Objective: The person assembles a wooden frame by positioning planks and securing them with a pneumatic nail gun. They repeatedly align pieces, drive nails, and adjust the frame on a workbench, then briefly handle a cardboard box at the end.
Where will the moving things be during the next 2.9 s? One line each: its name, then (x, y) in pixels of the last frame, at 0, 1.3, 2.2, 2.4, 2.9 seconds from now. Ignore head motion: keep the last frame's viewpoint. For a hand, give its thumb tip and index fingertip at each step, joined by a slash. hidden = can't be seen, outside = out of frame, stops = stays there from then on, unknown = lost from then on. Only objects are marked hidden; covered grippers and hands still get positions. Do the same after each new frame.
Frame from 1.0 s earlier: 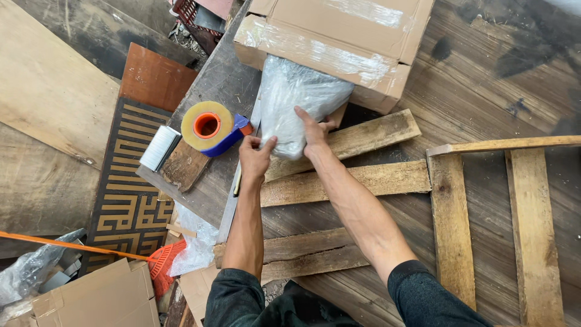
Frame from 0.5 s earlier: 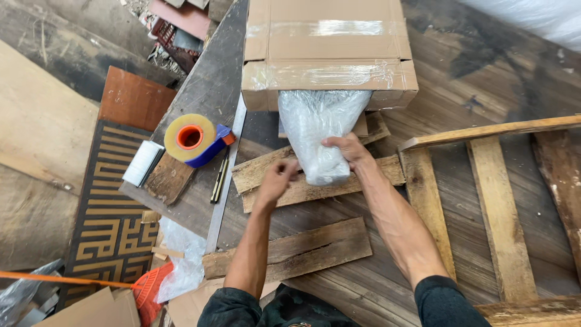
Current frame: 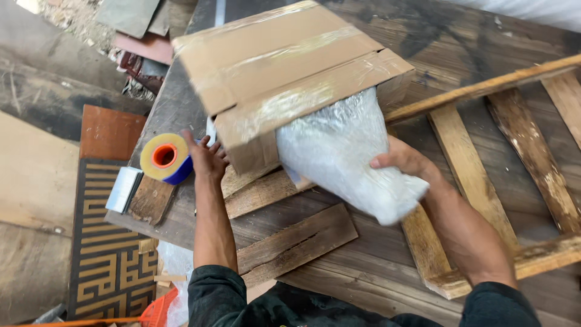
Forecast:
taped cardboard box with protruding bubble-wrapped item: (295, 89) (383, 189) (403, 207) (406, 209) (413, 203)
left hand: (181, 129)/(207, 137) (342, 269)/(335, 244) (278, 245)/(270, 236) (282, 219)/(286, 221) (321, 245)/(309, 229)
right hand: (360, 169)/(352, 144) (525, 196)/(524, 179) (515, 220)/(511, 175) (478, 291)/(476, 212) (472, 278)/(453, 266)

